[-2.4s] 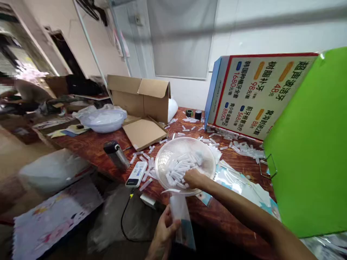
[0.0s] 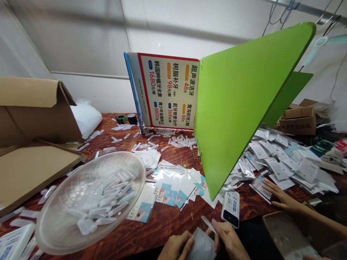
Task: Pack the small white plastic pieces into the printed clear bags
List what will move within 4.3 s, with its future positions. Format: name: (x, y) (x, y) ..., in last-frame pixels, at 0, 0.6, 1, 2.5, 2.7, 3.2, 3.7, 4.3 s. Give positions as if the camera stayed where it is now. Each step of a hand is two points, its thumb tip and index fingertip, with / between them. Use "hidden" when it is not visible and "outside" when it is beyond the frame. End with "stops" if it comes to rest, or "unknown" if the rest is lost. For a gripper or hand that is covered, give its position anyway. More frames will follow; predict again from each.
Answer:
printed clear bag with white and blue card: (202, 246) (244, 185) hidden hidden hidden hidden hidden hidden
printed clear bag with white and blue card: hidden hidden hidden (168, 220) (169, 228) (167, 259) outside outside
small white plastic piece: hidden hidden hidden (184, 197) (185, 203) (168, 218) hidden hidden
left hand: (195, 240)/(193, 254) (174, 213)/(177, 220) (163, 187)/(152, 182) (159, 212)/(157, 217) (162, 219)/(160, 220) (169, 232)/(172, 231) (156, 242)/(159, 243) (124, 259)/(136, 235)
right hand: (213, 222)/(213, 252) (259, 178)/(252, 182) (207, 175)/(207, 170) (179, 187)/(181, 191) (177, 191)/(180, 196) (167, 207)/(170, 215) (146, 227)/(142, 229) (117, 203)/(112, 205)

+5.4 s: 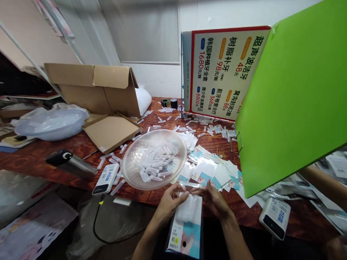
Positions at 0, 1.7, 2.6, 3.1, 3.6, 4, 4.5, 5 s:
printed clear bag with white and blue card: (186, 225) (199, 209) (211, 221) hidden hidden hidden hidden hidden
small white plastic piece: hidden hidden hidden hidden hidden hidden (199, 136) (214, 149)
left hand: (190, 193)/(185, 194) (200, 188)/(195, 189) (210, 197)/(207, 209) (210, 195)/(212, 200) (200, 178)/(195, 166) (195, 175)/(198, 167) (205, 181)/(201, 167) (204, 182)/(199, 169)
right hand: (206, 181)/(196, 196) (196, 219)/(205, 180) (213, 204)/(208, 202) unknown

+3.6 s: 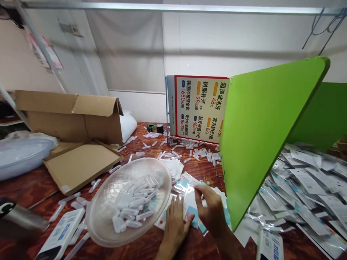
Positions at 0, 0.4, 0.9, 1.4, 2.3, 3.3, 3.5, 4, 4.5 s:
printed clear bag with white and blue card: hidden hidden hidden (196, 216) outside outside outside outside outside
small white plastic piece: hidden hidden (185, 162) (200, 178) (194, 243) hidden hidden hidden hidden
left hand: (188, 215)/(182, 200) (183, 211)/(185, 200) (194, 219)/(189, 199) (192, 220)/(187, 203) outside/(174, 246) (166, 257)/outside (153, 256)/outside outside/(136, 251) (148, 252)/(148, 239)
right hand: (201, 191)/(197, 189) (196, 160)/(197, 158) (188, 162)/(185, 162) (202, 179)/(200, 176) (195, 232)/(193, 234) (171, 246)/(164, 252) (161, 222)/(159, 226) (139, 218)/(140, 216) (169, 224)/(171, 225)

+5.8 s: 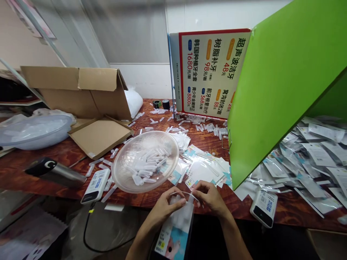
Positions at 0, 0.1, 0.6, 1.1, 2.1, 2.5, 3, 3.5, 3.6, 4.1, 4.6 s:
printed clear bag with white and blue card: (175, 228) (176, 229) (177, 231) (186, 194) (190, 192) stops
small white plastic piece: hidden hidden hidden (208, 179) (205, 185) (201, 187) (201, 190) (205, 191) (203, 189) (200, 191) (202, 195)
left hand: (187, 201)/(183, 200) (187, 201)/(184, 201) (188, 203)/(185, 202) (186, 176)/(182, 169) (184, 176)/(183, 193) (201, 189)/(201, 185) (193, 176)/(194, 185) (195, 195)/(196, 188) (196, 196)/(196, 190) (195, 198)/(197, 192) (193, 200)/(194, 195)
right hand: (191, 192)/(193, 194) (191, 193)/(193, 195) (195, 196)/(193, 196) (214, 177)/(214, 177) (212, 184)/(210, 183) (208, 187)/(208, 186) (210, 191)/(209, 189) (216, 192)/(214, 187) (211, 191)/(211, 182) (208, 185)/(202, 185) (210, 201)/(208, 191)

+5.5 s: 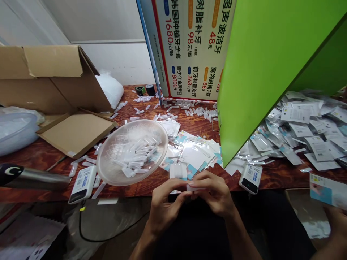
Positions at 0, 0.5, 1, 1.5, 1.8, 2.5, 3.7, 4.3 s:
printed clear bag with white and blue card: (178, 176) (178, 176) (178, 176) (178, 176) (178, 176) (177, 176) (176, 205) (191, 196)
small white plastic piece: (195, 187) (195, 182) (191, 178) (189, 179) (188, 179) (199, 168) hidden hidden
left hand: (190, 191)/(190, 187) (184, 186)/(184, 179) (182, 187)/(182, 182) (179, 184)/(178, 183) (178, 178)/(177, 185) (178, 173)/(169, 165) (180, 181)/(184, 187) (192, 180)/(191, 188)
right hand: (197, 192)/(192, 186) (216, 174)/(214, 176) (197, 187)/(200, 171) (211, 162)/(210, 178) (195, 184)/(195, 171) (204, 168)/(200, 165) (197, 177)/(188, 181) (207, 178)/(201, 189)

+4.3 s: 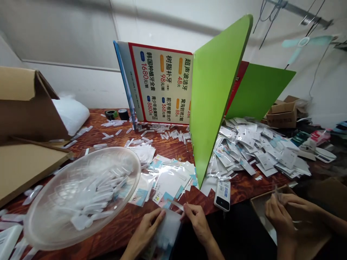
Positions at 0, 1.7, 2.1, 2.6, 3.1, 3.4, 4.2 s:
printed clear bag with white and blue card: (167, 188) (167, 188) (167, 188) (167, 190) (158, 206) (152, 199) (155, 215)
small white plastic piece: hidden hidden hidden (172, 173) (185, 180) (183, 178) (171, 194)
left hand: (168, 211)/(167, 223) (146, 208)/(149, 211) (142, 205)/(145, 211) (166, 198)/(159, 189) (152, 204)/(150, 206) (144, 197)/(146, 194) (147, 209)/(148, 208)
right hand: (184, 205)/(178, 221) (178, 139)/(177, 139) (178, 141)/(178, 139) (172, 172)/(172, 172) (179, 177)/(179, 177) (179, 175)/(179, 175) (164, 187)/(165, 191)

